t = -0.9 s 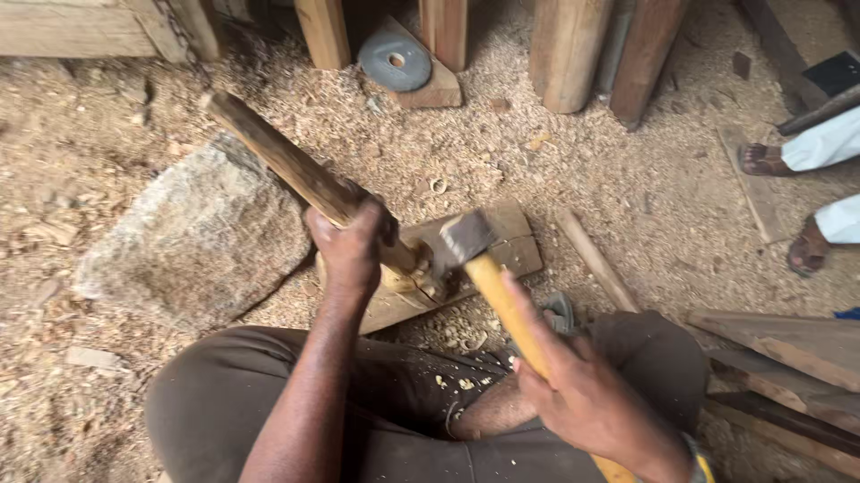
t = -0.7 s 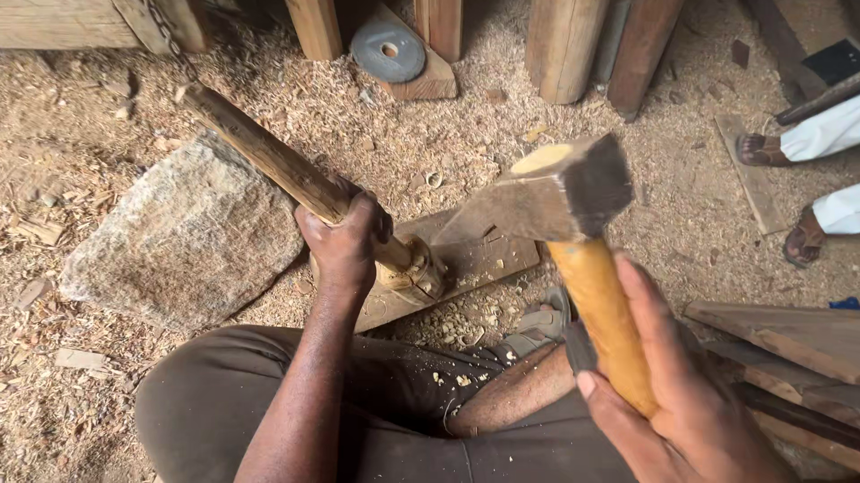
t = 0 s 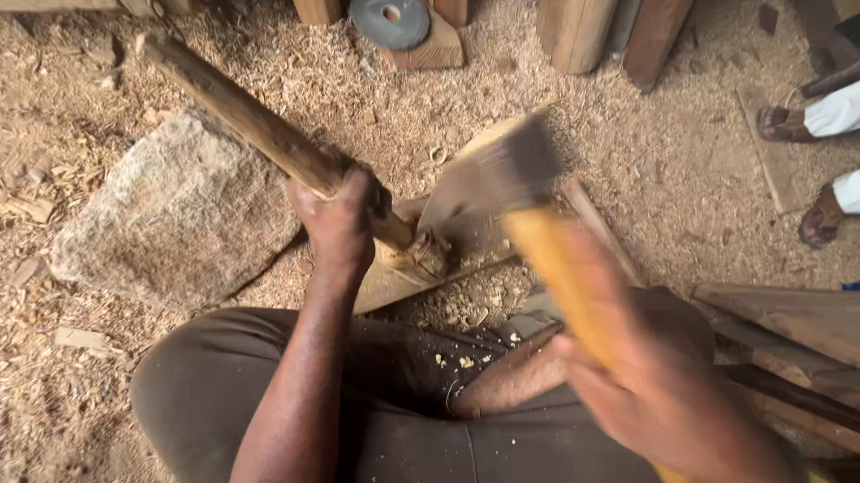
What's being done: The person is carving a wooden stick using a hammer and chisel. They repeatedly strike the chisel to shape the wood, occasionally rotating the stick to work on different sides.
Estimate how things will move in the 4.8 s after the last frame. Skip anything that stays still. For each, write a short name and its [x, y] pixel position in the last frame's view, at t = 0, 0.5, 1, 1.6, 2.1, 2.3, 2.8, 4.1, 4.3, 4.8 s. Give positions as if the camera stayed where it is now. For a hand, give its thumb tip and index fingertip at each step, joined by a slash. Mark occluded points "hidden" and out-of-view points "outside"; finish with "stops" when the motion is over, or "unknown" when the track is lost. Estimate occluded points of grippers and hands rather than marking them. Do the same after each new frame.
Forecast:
wooden stick with knobby end: [298, 157] [297, 159] [308, 159] [294, 157] [302, 156] [297, 155] [312, 155] [303, 159] [314, 153] [318, 151]
adze with yellow handle: [562, 275] [625, 279] [621, 275] [608, 284] [602, 275] [509, 294] [539, 286] [515, 323] [600, 284] [536, 314]
left hand: [364, 168]/[353, 166] [364, 169]/[353, 171] [369, 169]/[361, 167] [353, 167]/[340, 159] [361, 168]/[348, 155] [364, 166]/[355, 166] [368, 165]/[357, 161] [362, 164]/[351, 161] [373, 174]/[357, 165] [380, 171]/[377, 178]
right hand: [552, 349]/[560, 262] [572, 347]/[613, 208] [587, 355]/[611, 228] [570, 352]/[592, 222] [582, 360]/[619, 239] [527, 356]/[532, 240] [542, 355]/[550, 259] [520, 355]/[507, 275] [583, 361]/[612, 252] [543, 364]/[531, 285]

